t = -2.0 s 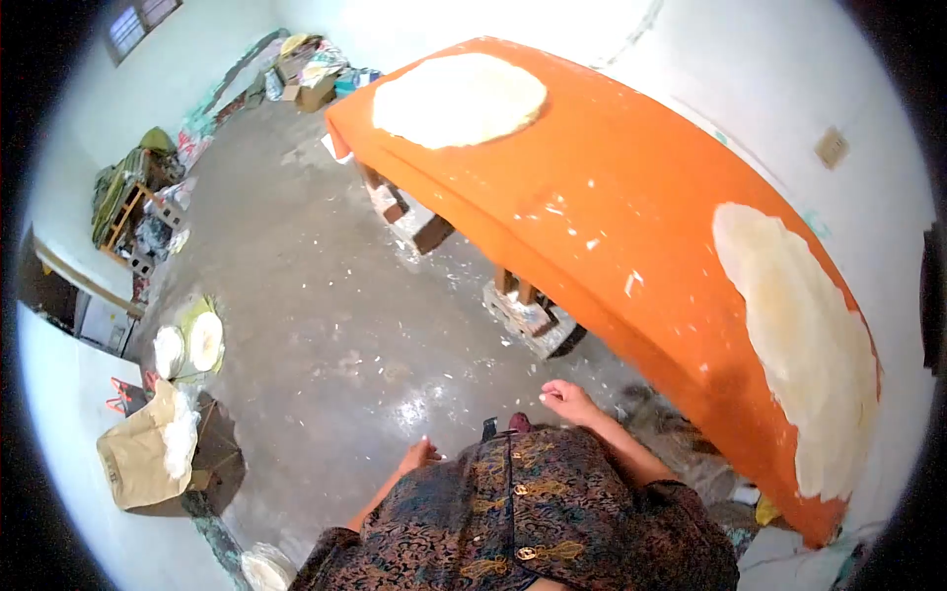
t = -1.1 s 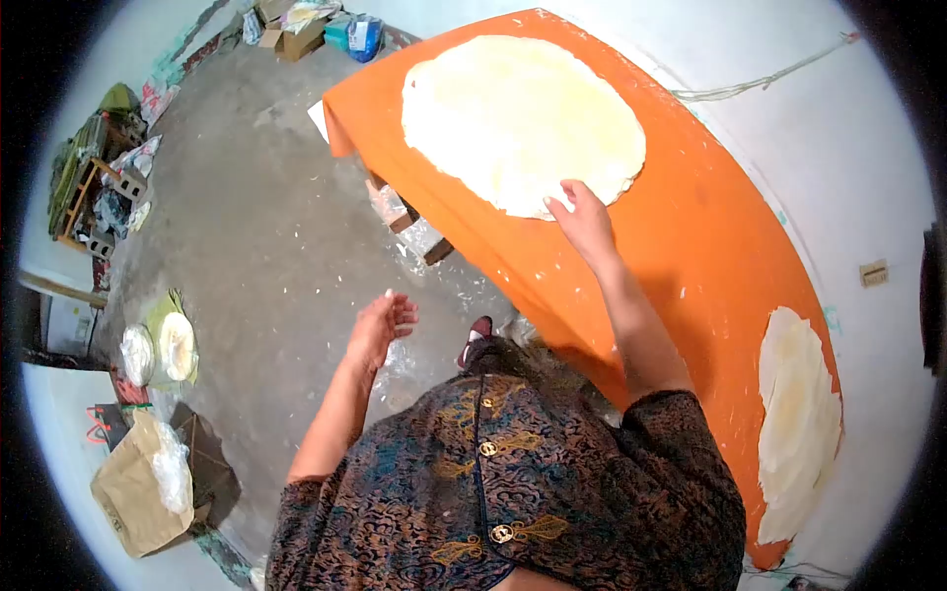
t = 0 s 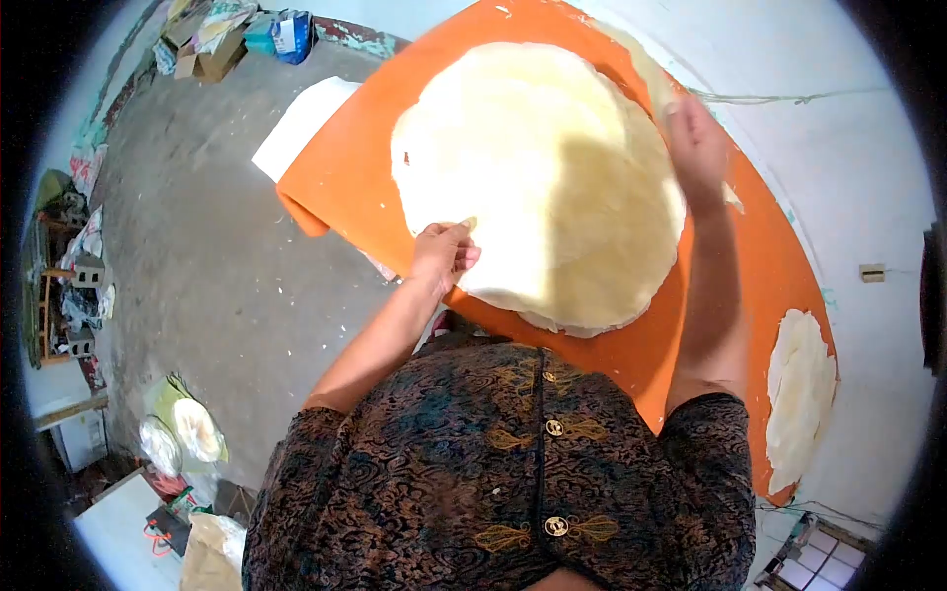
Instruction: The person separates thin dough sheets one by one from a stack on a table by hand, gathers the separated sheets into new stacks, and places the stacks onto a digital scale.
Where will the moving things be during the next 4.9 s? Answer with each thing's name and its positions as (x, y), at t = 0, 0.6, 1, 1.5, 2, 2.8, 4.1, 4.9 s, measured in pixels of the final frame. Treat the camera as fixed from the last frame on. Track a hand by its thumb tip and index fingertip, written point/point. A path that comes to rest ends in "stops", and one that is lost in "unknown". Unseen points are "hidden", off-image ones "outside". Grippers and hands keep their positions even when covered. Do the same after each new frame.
stack of round dough sheets: (654, 92) (545, 185) (551, 189) (555, 186) (584, 157) (571, 214) (629, 74) (549, 120)
left hand: (468, 221)/(457, 229) (464, 219)/(458, 222) (450, 210)/(447, 217) (470, 205)/(473, 225) (544, 133)/(544, 137) (500, 268)/(504, 271) (487, 169)/(488, 169) (487, 156)/(485, 157)
right hand: (673, 107)/(667, 114) (498, 224)/(497, 217) (497, 237)/(493, 229) (483, 247)/(479, 225) (590, 231)/(588, 215) (589, 292)/(587, 284) (601, 87)/(601, 88) (493, 138)/(494, 136)

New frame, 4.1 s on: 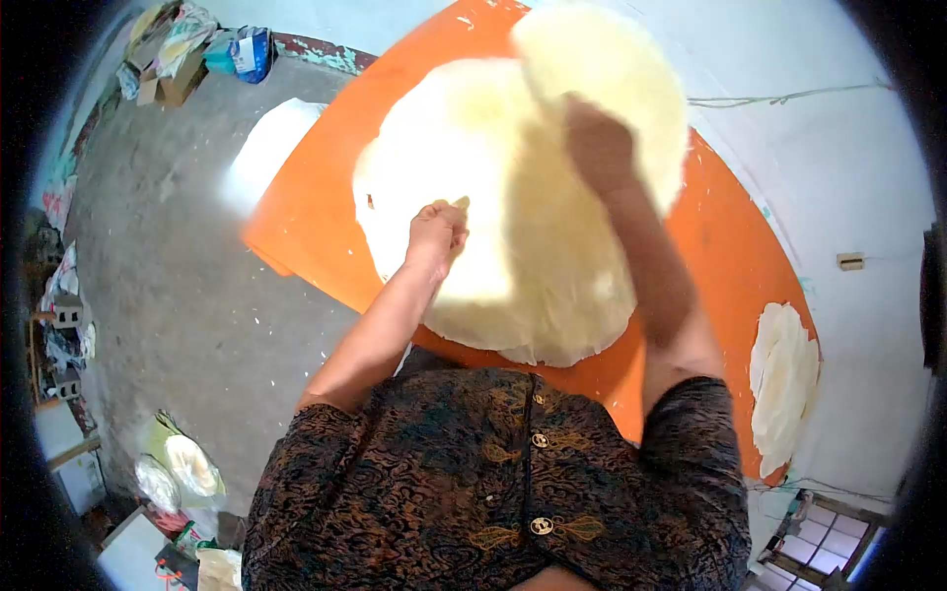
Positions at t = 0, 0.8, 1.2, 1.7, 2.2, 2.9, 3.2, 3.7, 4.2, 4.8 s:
stack of round dough sheets: (604, 100) (519, 153) (514, 145) (654, 87) (588, 201) (591, 218) (588, 199) (613, 222) (514, 215) (489, 233)
left hand: (455, 209)/(456, 208) (455, 192)/(452, 194) (468, 197)/(472, 190) (513, 236)/(510, 239) (508, 260)/(510, 253) (520, 247)/(523, 257) (528, 230)/(535, 255) (498, 241)/(498, 246) (410, 301)/(407, 309) (428, 290)/(434, 287)
right hand: (574, 117)/(573, 117) (460, 172)/(460, 169) (436, 161)/(447, 158) (685, 44)/(683, 40) (571, 268)/(568, 261) (571, 284)/(570, 263) (588, 268)/(585, 262) (608, 206)/(609, 206) (486, 279)/(476, 269) (456, 321)/(456, 295)

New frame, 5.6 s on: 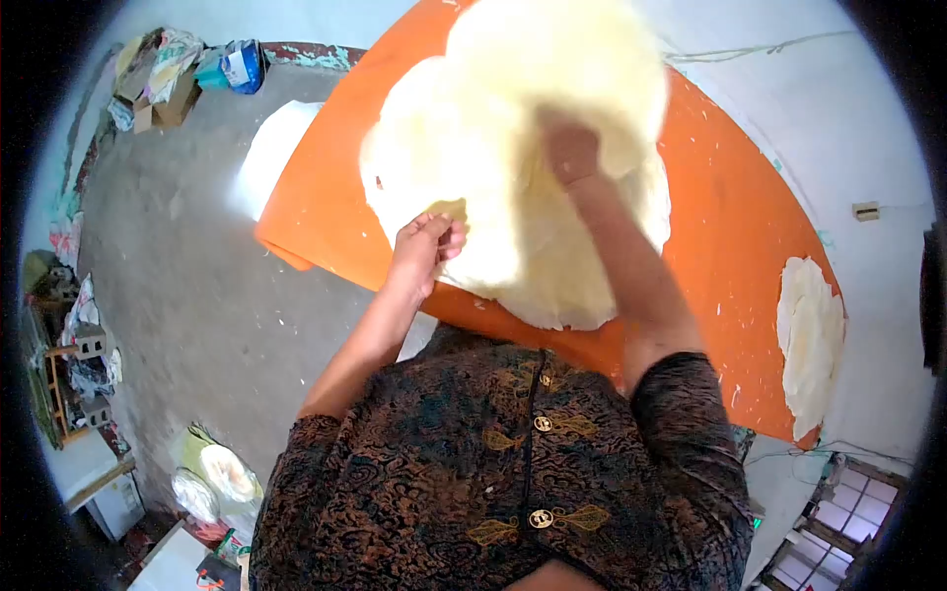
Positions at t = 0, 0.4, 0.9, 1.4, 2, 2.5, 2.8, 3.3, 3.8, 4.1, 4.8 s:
stack of round dough sheets: (559, 74) (540, 111) (544, 122) (565, 108) (756, 225) (711, 292) (729, 300) stops
left hand: (444, 216)/(452, 221) (447, 158)/(446, 156) (456, 138)/(452, 143) (460, 157)/(475, 160) (537, 216)/(543, 222) (572, 260)/(575, 270) (560, 270)/(563, 279) (534, 278)/(540, 284) (388, 205)/(377, 216) (388, 181)/(379, 187) (404, 228)/(397, 233)
right hand: (548, 128)/(545, 127) (521, 140)/(519, 142) (504, 162)/(505, 159) (513, 122)/(524, 119) (792, 291)/(789, 288) (721, 349)/(716, 346) (742, 343)/(766, 343) (678, 291)/(698, 279) (473, 239)/(471, 214) (478, 240)/(472, 213) (472, 256)/(463, 218)

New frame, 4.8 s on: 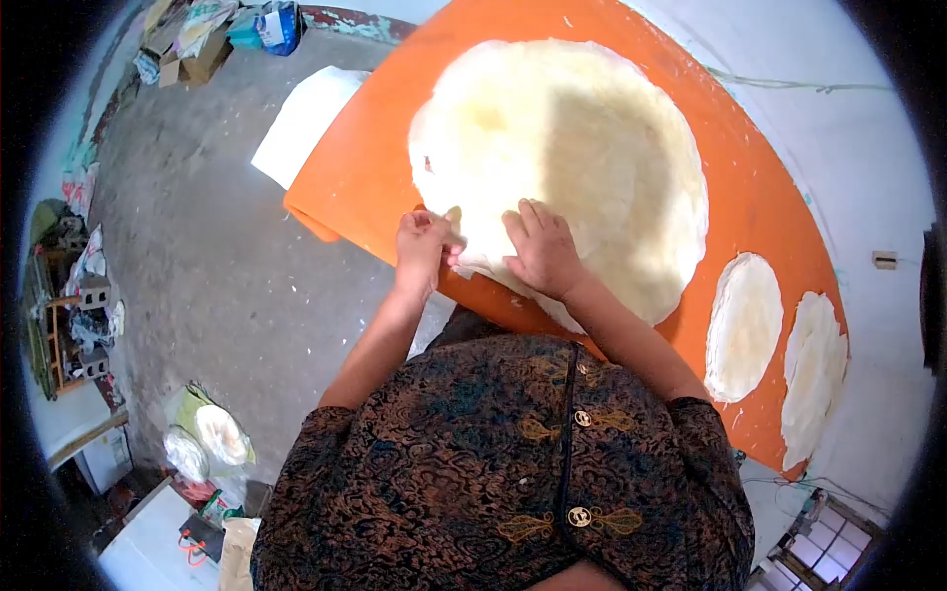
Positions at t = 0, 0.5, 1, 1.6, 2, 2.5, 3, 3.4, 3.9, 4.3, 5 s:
bunch of thin dough sheets: (518, 165) (574, 81) (634, 148) (613, 223) (618, 214) (708, 134) (631, 149) (645, 155) (700, 96) (602, 110) (609, 118)
left hand: (448, 215)/(439, 219) (462, 217)/(471, 221) (531, 259)/(533, 261) (537, 296)/(538, 295) (567, 274)/(577, 284) (558, 233)/(567, 239) (557, 180)/(564, 186) (591, 171)/(588, 176) (663, 28)/(666, 34) (502, 164)/(513, 170) (529, 140)/(525, 148)
right hand: (516, 253)/(513, 213) (632, 96)/(624, 82) (641, 218)/(639, 209) (607, 307)/(607, 292) (592, 300)/(598, 290) (703, 159)/(697, 149) (632, 224)/(624, 211) (622, 242)/(638, 209) (710, 133)/(709, 106) (588, 170)/(582, 155) (576, 202)/(583, 168)

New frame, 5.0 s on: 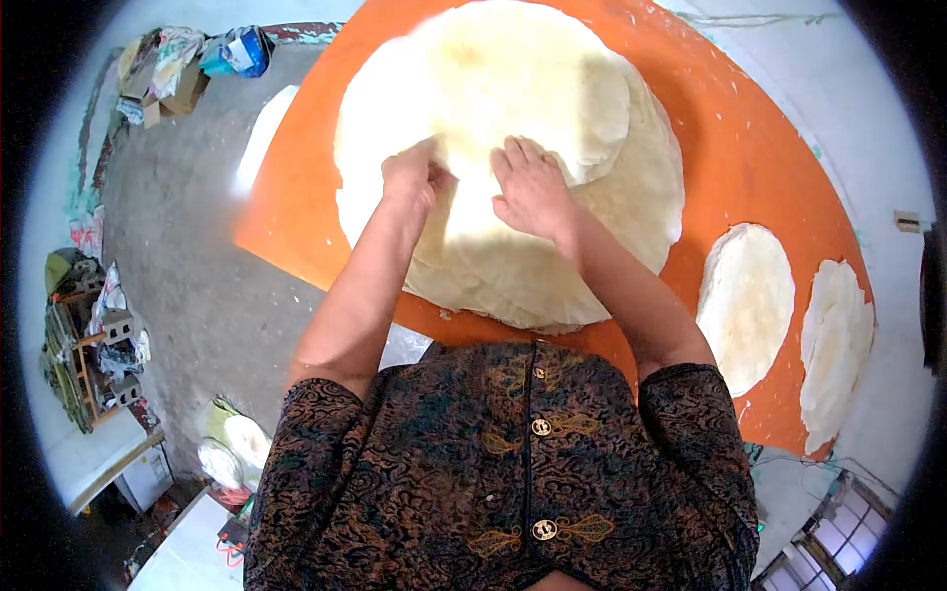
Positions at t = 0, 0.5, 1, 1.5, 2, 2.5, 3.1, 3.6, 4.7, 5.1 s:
bunch of thin dough sheets: (524, 92) (602, 46) (553, 175) (553, 188) (552, 191) (606, 195) (479, 144) (471, 161) (497, 44) (538, 104)
left hand: (434, 139)/(432, 148) (549, 1)/(557, 10) (460, 276)/(469, 275) (474, 276)/(483, 278) (491, 262)/(498, 266) (469, 258)/(474, 257) (390, 227)/(386, 232) (389, 219)/(385, 227) (411, 214)/(425, 213) (466, 204)/(478, 201)
right hand: (500, 196)/(502, 156) (653, 92)/(646, 50) (562, 278)/(557, 253) (559, 282)/(548, 258) (537, 296)/(542, 270) (614, 199)/(612, 194) (440, 201)/(441, 202) (451, 226)/(447, 217) (527, 113)/(511, 95) (549, 193)/(547, 184)

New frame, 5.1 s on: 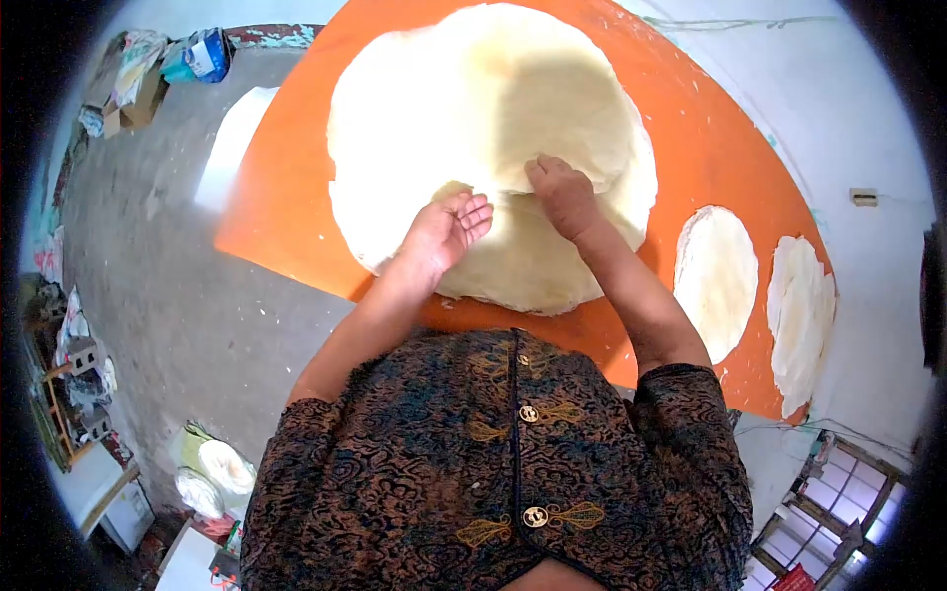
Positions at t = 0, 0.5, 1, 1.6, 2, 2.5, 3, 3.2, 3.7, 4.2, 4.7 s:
bunch of thin dough sheets: (533, 100) (543, 107) (546, 102) (605, 98) (548, 168) (557, 193) (568, 184) (639, 192) (750, 190) (763, 248) (765, 241)
single thin dough sheet: hidden hidden hidden hidden hidden hidden hidden hidden (577, 156) (571, 175) (488, 207)
left hand: (466, 194)/(476, 192) (483, 173)/(487, 181) (488, 143)/(491, 159) (452, 267)/(451, 266) (469, 266)/(463, 265) (467, 267)/(466, 268) (457, 247)/(492, 259) (465, 246)/(493, 260) (483, 175)/(512, 203) (461, 139)/(461, 127) (378, 227)/(378, 213)
right hand: (542, 183)/(540, 174) (534, 209)/(532, 171) (548, 179)/(545, 152) (623, 143)/(618, 134) (557, 262)/(547, 251) (550, 292)/(550, 270) (559, 277)/(561, 269) (644, 180)/(642, 182) (821, 160)/(806, 155) (835, 221)/(824, 212) (820, 191)/(816, 200)

